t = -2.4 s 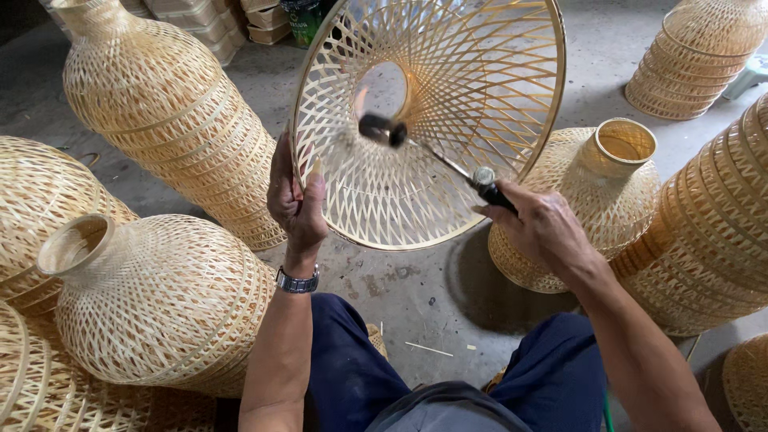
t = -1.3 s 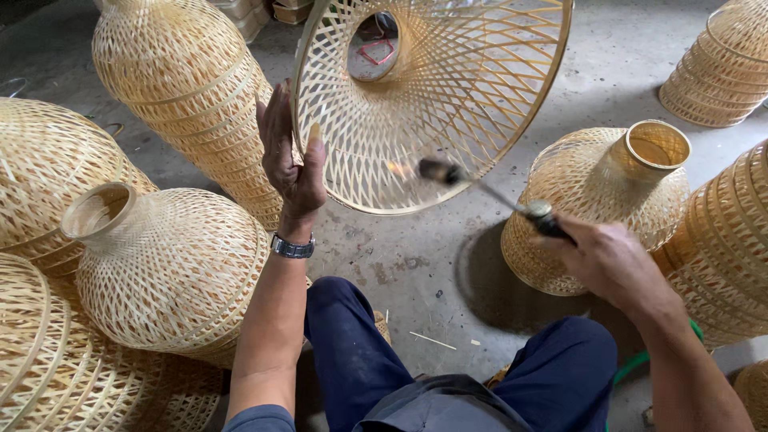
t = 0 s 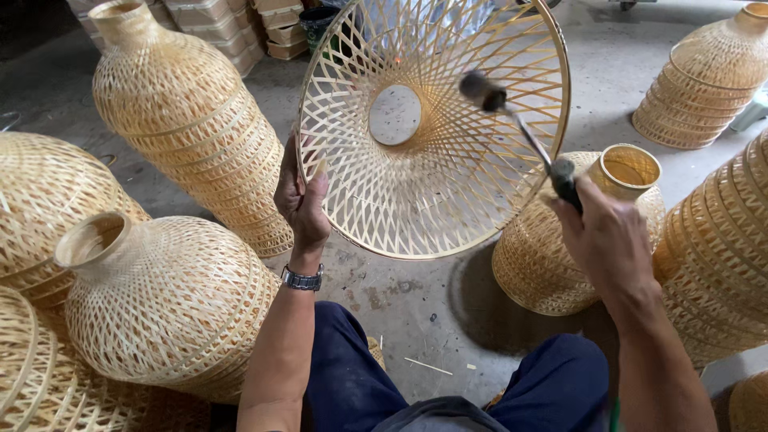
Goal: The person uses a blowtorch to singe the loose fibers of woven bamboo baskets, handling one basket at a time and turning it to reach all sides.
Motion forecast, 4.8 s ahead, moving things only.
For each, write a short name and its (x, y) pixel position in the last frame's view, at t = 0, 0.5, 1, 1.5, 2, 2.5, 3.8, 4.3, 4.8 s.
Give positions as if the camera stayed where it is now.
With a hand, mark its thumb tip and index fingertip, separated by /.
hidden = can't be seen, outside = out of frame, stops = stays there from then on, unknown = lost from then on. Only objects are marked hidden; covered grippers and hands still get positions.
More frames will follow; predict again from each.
gas blowtorch with black handle: (532, 140) (447, 206) (516, 133) (427, 205) (423, 165) (446, 174) (466, 179) (518, 193) (527, 269)
woven bamboo basket with narrow neck: (430, 122) (437, 127) (419, 150) (397, 163) (449, 236) (450, 274) (384, 229) (355, 207) (336, 171)
left hand: (315, 173)/(298, 136) (321, 177)/(301, 139) (320, 181)/(304, 144) (309, 186)/(292, 152) (434, 249)/(419, 223) (392, 265)/(389, 247) (309, 233)/(313, 234) (285, 238)/(305, 234) (271, 222)/(282, 216)
right hand: (549, 200)/(568, 201) (498, 246)/(503, 232) (545, 190)/(561, 190) (475, 250)/(475, 234) (443, 225)/(441, 219) (459, 228)/(461, 224) (509, 226)/(513, 217) (553, 239)/(560, 232) (575, 312)/(577, 308)

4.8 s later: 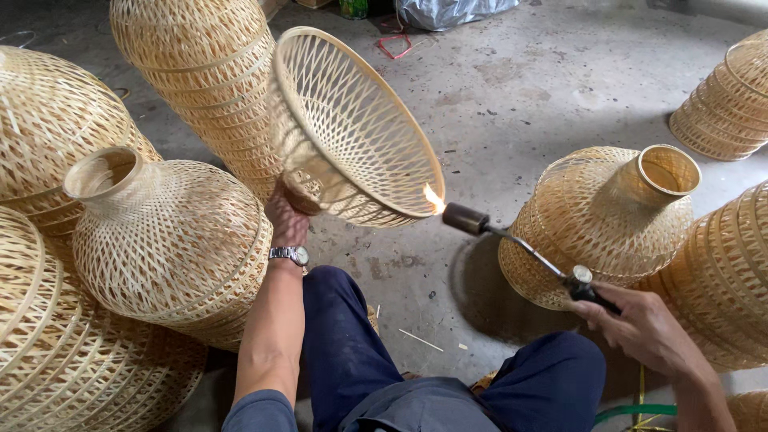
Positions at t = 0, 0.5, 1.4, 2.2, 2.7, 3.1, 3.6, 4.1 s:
gas blowtorch with black handle: (536, 257) (542, 182) (524, 185) (466, 202) (369, 199) (416, 178) (442, 189) (455, 199)
woven bamboo basket with narrow neck: (350, 138) (374, 163) (288, 76) (176, 134) (184, 125) (154, 128) (167, 198) (161, 190)
left hand: (280, 183)/(292, 178) (290, 156)/(293, 161) (222, 67)/(214, 65) (141, 69)/(124, 53) (145, 61)/(131, 37) (125, 76)/(110, 61) (141, 145)/(134, 161) (129, 137)/(125, 138)
right hand: (580, 304)/(582, 301) (570, 242)/(563, 243) (548, 248)/(549, 231) (505, 258)/(505, 240) (408, 241)/(417, 226) (445, 225)/(452, 219) (476, 229)/(483, 220) (488, 238)/(493, 224)

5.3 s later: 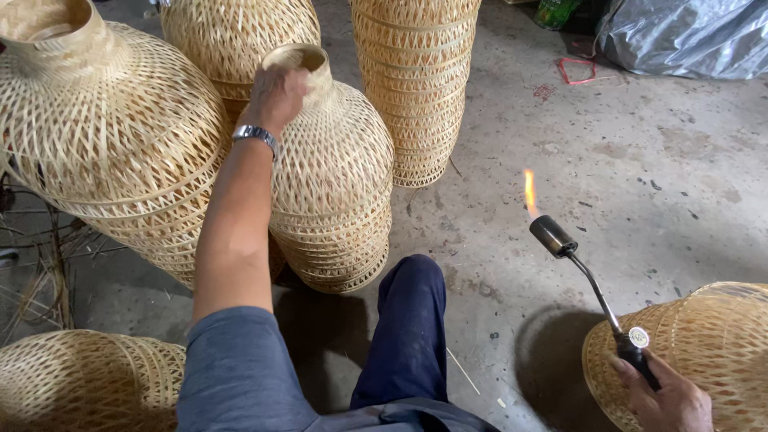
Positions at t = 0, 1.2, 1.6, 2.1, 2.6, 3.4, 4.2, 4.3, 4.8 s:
gas blowtorch with black handle: (601, 298) (739, 289) outside outside outside outside outside outside outside
woven bamboo basket with narrow neck: (314, 142) (311, 162) stops
left hand: (306, 84)/(305, 83) (457, 281)/(456, 254) (455, 280)/(462, 260) (451, 284)/(457, 262) (441, 282)/(446, 260) (439, 282)/(445, 262) (442, 280)/(448, 261) (447, 279)/(453, 260) (617, 338)/(635, 324)
right hand: (617, 367)/(627, 352) (720, 431)/(723, 429) outside outside outside outside outside outside outside

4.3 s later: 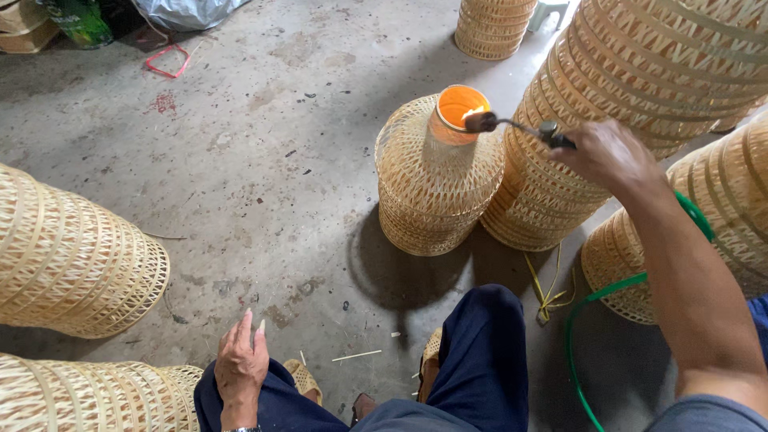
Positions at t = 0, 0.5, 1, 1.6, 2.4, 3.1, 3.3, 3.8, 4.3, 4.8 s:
gas blowtorch with black handle: (522, 127) (560, 124) (598, 116) (613, 158) (555, 183) (427, 218) (417, 235) (423, 252) (413, 254) (421, 242)
woven bamboo basket with narrow neck: (442, 151) (442, 151) (443, 152) (439, 152) (349, 101) (285, 152) (274, 159) (265, 173) (262, 176) (267, 180)
left hand: (261, 329)/(247, 311) (379, 225)/(376, 206) (468, 148)/(463, 125) (448, 137)/(451, 132) (324, 140)/(322, 144) (248, 209)/(248, 207) (233, 226)/(238, 212) (200, 242)/(215, 229) (206, 248)/(214, 232) (207, 251)/(218, 233)
right hand: (551, 160)/(573, 161) (587, 173)/(588, 168) (620, 181)/(617, 166) (619, 219)/(623, 212) (567, 244)/(562, 240) (466, 265)/(465, 252) (455, 284)/(456, 264) (459, 294)/(459, 275) (453, 297)/(448, 282) (454, 292)/(452, 278)

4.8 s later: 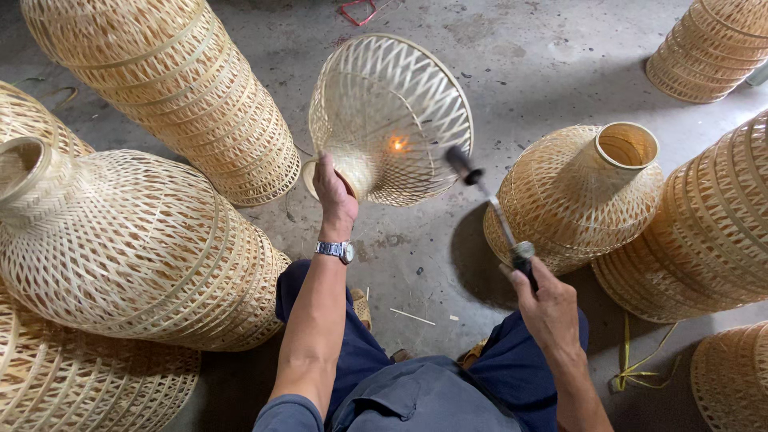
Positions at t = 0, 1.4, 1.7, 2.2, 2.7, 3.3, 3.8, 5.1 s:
gas blowtorch with black handle: (500, 218) (505, 221) (491, 221) (493, 223) (457, 230) (497, 222) (481, 223) (486, 195)
woven bamboo basket with narrow neck: (386, 122) (380, 129) (370, 121) (377, 124) (369, 128) (371, 145) (368, 121) (367, 96)
left hand: (322, 154)/(334, 146) (321, 160)/(328, 152) (331, 162)/(334, 153) (332, 163)/(335, 151) (335, 166)/(337, 159) (340, 173)/(340, 166) (335, 172)/(334, 159) (358, 184)/(357, 182)
right hand: (512, 275)/(516, 264) (518, 274)/(522, 260) (506, 275)/(511, 261) (514, 276)/(519, 259) (483, 278)/(491, 258) (515, 276)/(521, 263) (502, 278)/(501, 263) (510, 257)/(516, 237)

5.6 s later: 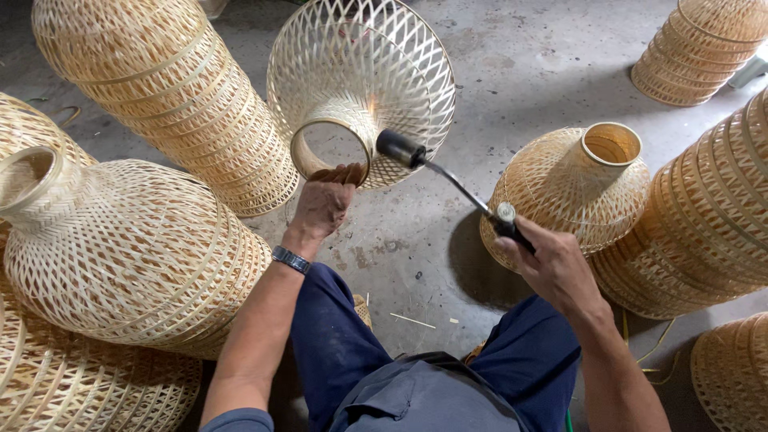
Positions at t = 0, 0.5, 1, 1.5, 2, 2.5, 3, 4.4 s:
gas blowtorch with black handle: (464, 192) (524, 139) (503, 144) (634, 73) (492, 187) (479, 190) (490, 180) (461, 198)
woven bamboo basket with narrow neck: (356, 96) (353, 100) (347, 96) (360, 103) (341, 145) (336, 142) (335, 141) (320, 110)
left hand: (349, 185)/(353, 177) (335, 194)/(336, 182) (320, 198)/(327, 178) (346, 206)/(355, 196) (317, 179)/(329, 172) (296, 182)/(304, 173) (288, 180)/(290, 176) (308, 176)/(296, 157)
right hand: (503, 240)/(509, 227) (551, 194)/(555, 183) (551, 188)/(556, 182) (630, 162)/(620, 168) (542, 236)/(539, 217) (503, 241)/(514, 234) (508, 233)/(518, 227) (495, 245)/(497, 232)

